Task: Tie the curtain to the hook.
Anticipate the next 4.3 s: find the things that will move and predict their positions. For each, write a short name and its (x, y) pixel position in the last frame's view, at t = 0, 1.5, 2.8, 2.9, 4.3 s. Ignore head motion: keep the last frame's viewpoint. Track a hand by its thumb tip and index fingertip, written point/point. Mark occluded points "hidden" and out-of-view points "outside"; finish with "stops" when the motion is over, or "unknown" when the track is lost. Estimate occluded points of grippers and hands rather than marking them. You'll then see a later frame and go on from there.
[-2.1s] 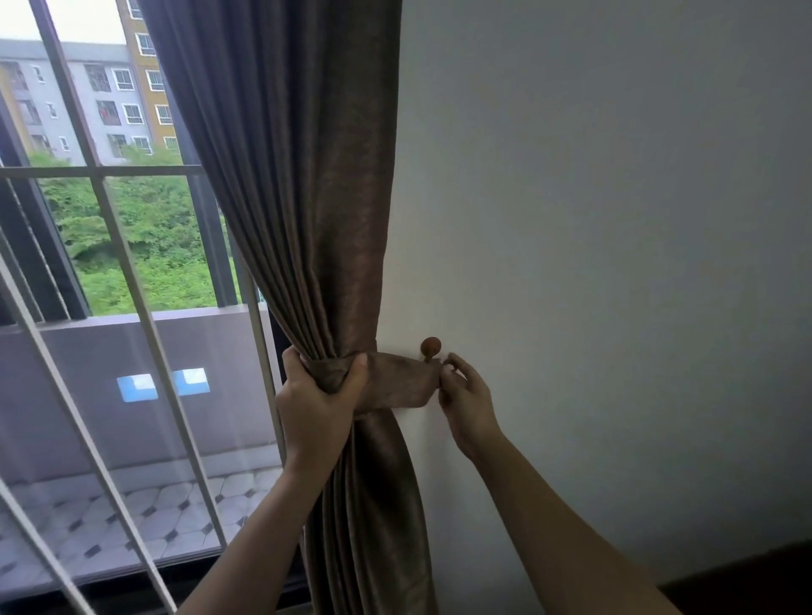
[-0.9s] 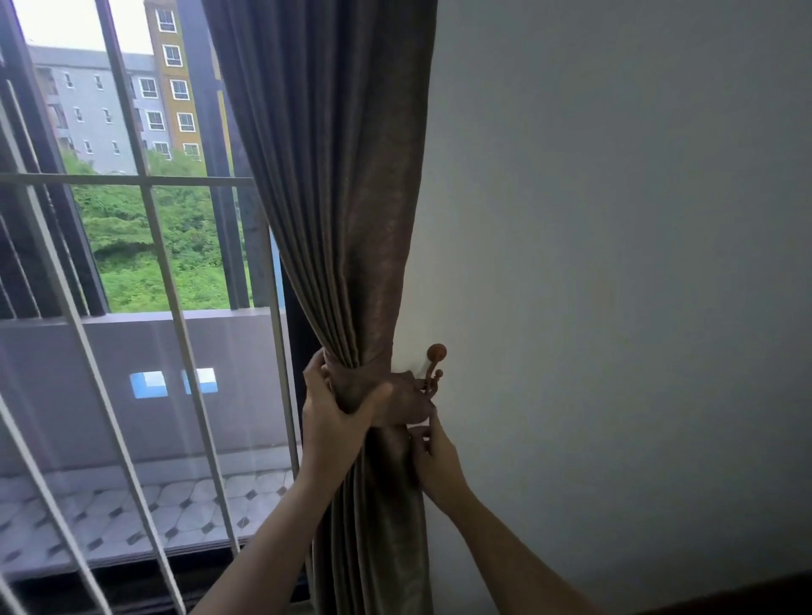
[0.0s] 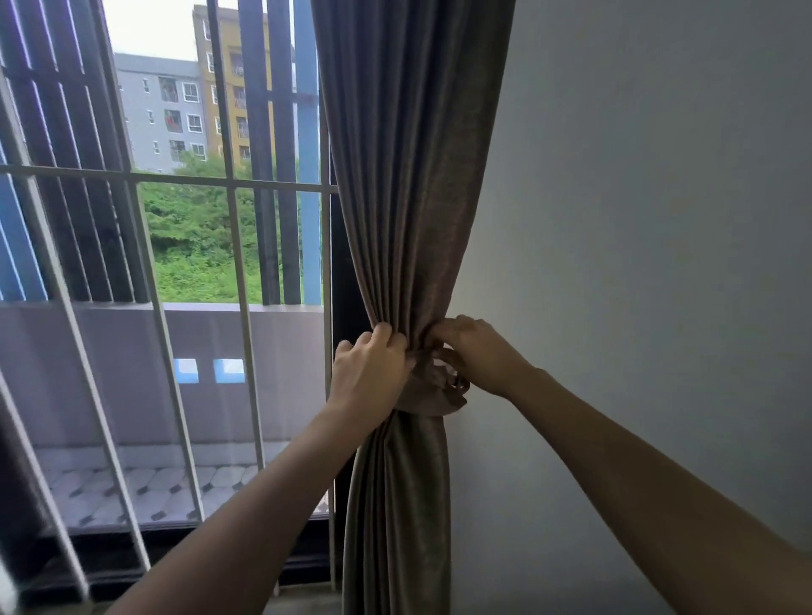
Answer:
brown pleated curtain: (403, 264) (415, 270) (426, 271) (428, 272) (440, 283)
left hand: (411, 351)/(398, 349) (411, 375)/(400, 375) (398, 430)/(389, 414) (411, 435)/(399, 428) (415, 444)/(409, 461)
right hand: (438, 348)/(433, 346) (449, 371)/(450, 368) (478, 421)/(480, 407) (450, 437)/(463, 413) (468, 439)/(473, 453)

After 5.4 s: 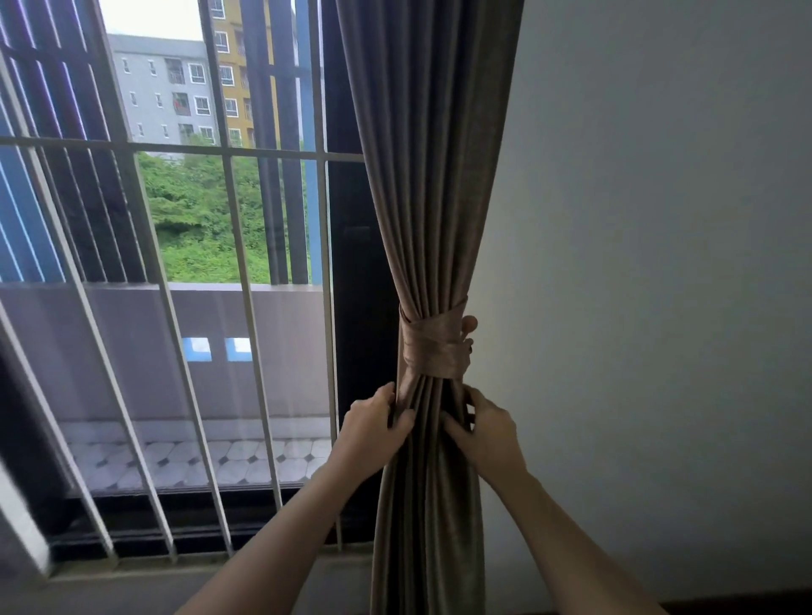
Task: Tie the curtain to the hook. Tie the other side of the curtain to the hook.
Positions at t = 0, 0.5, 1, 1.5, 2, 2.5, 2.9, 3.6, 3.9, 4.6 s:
left hand: (411, 406)/(405, 400) (390, 431)/(393, 428) (367, 376)/(350, 389) (141, 326)/(127, 312) outside outside outside outside outside outside
right hand: (444, 406)/(450, 395) (439, 414)/(435, 423) (423, 370)/(423, 353) (187, 321)/(197, 296) outside outside outside outside outside outside

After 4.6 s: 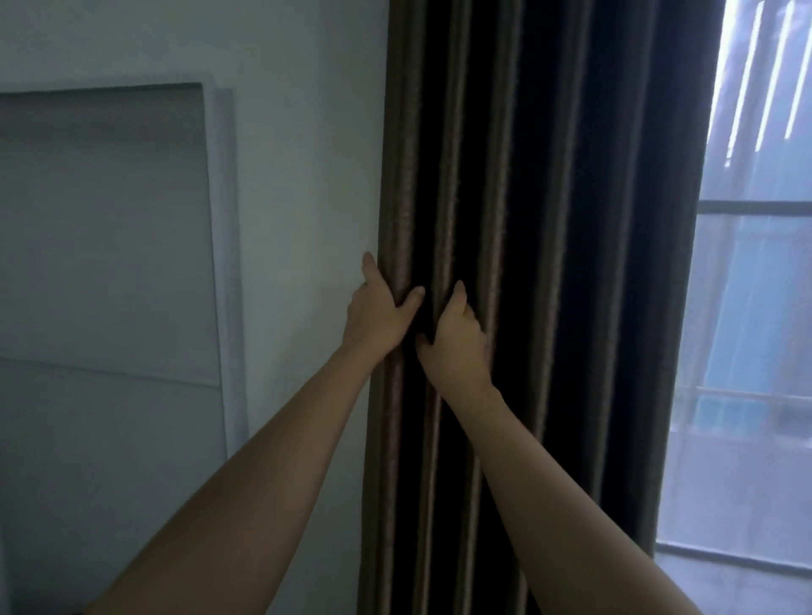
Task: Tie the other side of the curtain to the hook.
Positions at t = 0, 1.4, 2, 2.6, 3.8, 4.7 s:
brown pleated curtain: (527, 304) (544, 437) (525, 434) (539, 414) (542, 410) (540, 418)
left hand: (419, 285)/(369, 253) (442, 487)/(427, 501) (408, 466)/(400, 472) (428, 467)/(435, 480) (437, 469)/(429, 475) (449, 480)/(439, 468)
right hand: (424, 330)/(459, 279) (400, 584)/(402, 543) (453, 474)/(491, 436) (427, 547)/(424, 505) (449, 542)/(449, 490) (538, 456)/(574, 425)

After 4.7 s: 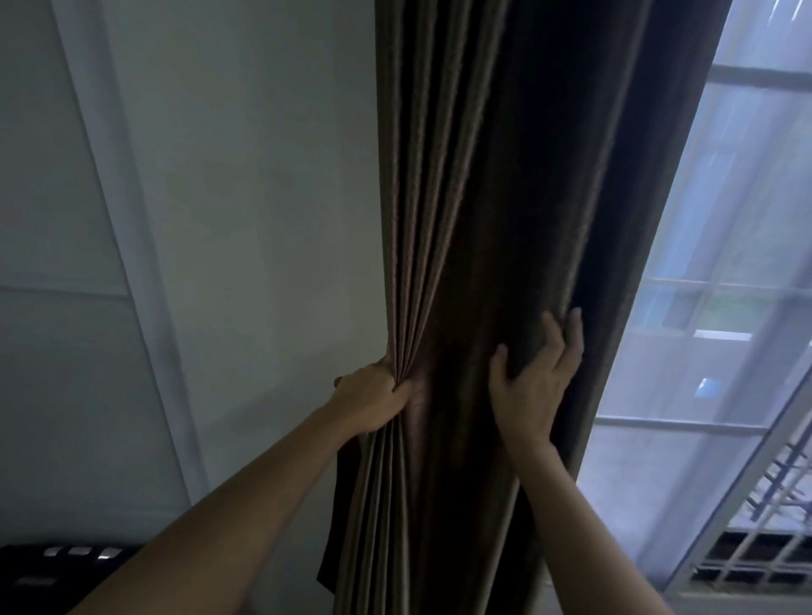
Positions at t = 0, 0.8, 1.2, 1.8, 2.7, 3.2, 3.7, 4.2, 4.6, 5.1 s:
brown pleated curtain: (495, 317) (500, 308) (500, 309) (464, 302) (458, 298) (458, 290) (449, 289) (457, 287) (456, 299) (450, 299)
left hand: (414, 378)/(400, 368) (439, 381)/(437, 401) (448, 375)/(432, 394) (434, 378)/(426, 400) (478, 396)/(455, 381) (439, 402)/(440, 417) (419, 409)/(424, 416) (435, 362)/(430, 350) (432, 365)/(427, 353) (434, 369)/(425, 368)
right hand: (506, 347)/(545, 313) (440, 448)/(428, 409) (452, 453)/(436, 412) (492, 412)/(479, 401) (424, 485)/(411, 415) (468, 340)/(469, 320) (469, 334)/(447, 334) (476, 342)/(444, 347) (476, 346)/(444, 350) (480, 354)/(443, 356)

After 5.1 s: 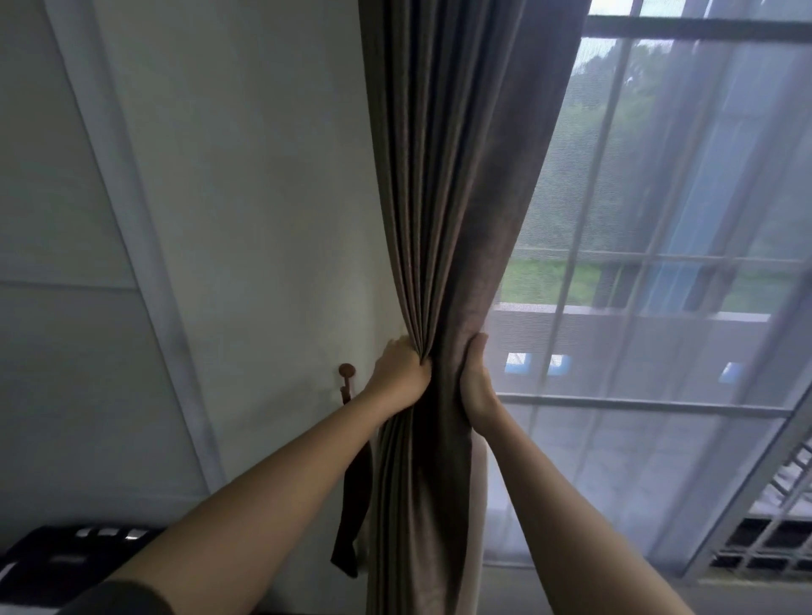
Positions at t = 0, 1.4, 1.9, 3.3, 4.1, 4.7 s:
brown pleated curtain: (448, 281) (463, 292) (347, 285) (386, 285) (408, 284) (443, 286)
brown fabric tieback: (357, 492) (357, 492) hidden (487, 397) (502, 380) (500, 444)
left hand: (432, 352)/(423, 351) (484, 369)/(468, 365) (376, 351)/(372, 337) (411, 345)/(399, 346) (430, 334)/(404, 318) (460, 331)/(424, 326)
right hand: (479, 336)/(443, 340) (444, 414)/(421, 401) (397, 399)/(378, 396) (458, 388)/(468, 407) (463, 361)/(460, 376) (445, 408)/(437, 399)

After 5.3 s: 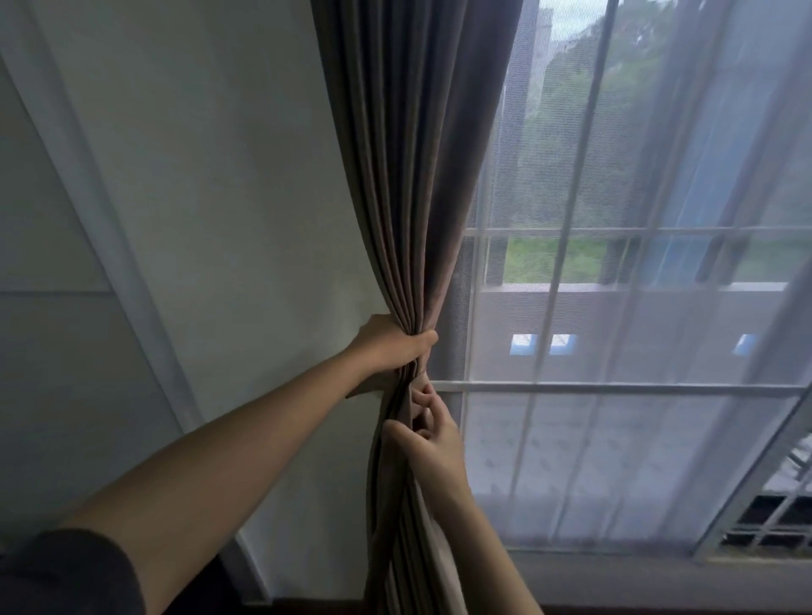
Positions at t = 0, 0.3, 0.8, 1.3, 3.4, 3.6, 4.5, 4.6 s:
brown pleated curtain: (414, 275) (420, 277) (431, 275) (418, 291) (416, 302) (413, 301) (421, 298) (424, 298)
brown fabric tieback: (397, 437) (401, 414) (365, 408) (394, 400) (415, 415) (416, 409) (407, 401) (408, 403)
left hand: (436, 334)/(422, 338) (436, 335)/(427, 341) (455, 337)/(437, 333) (387, 408)/(395, 397) (391, 405)/(408, 416) (386, 394)/(405, 398) (438, 440)/(430, 441) (426, 425)/(417, 434)
right hand: (387, 428)/(399, 392) (416, 397)/(424, 389) (398, 385)/(424, 381) (402, 402)/(421, 383) (426, 407)/(425, 418) (429, 379)/(433, 390) (395, 397)/(413, 385) (400, 393)/(418, 381)

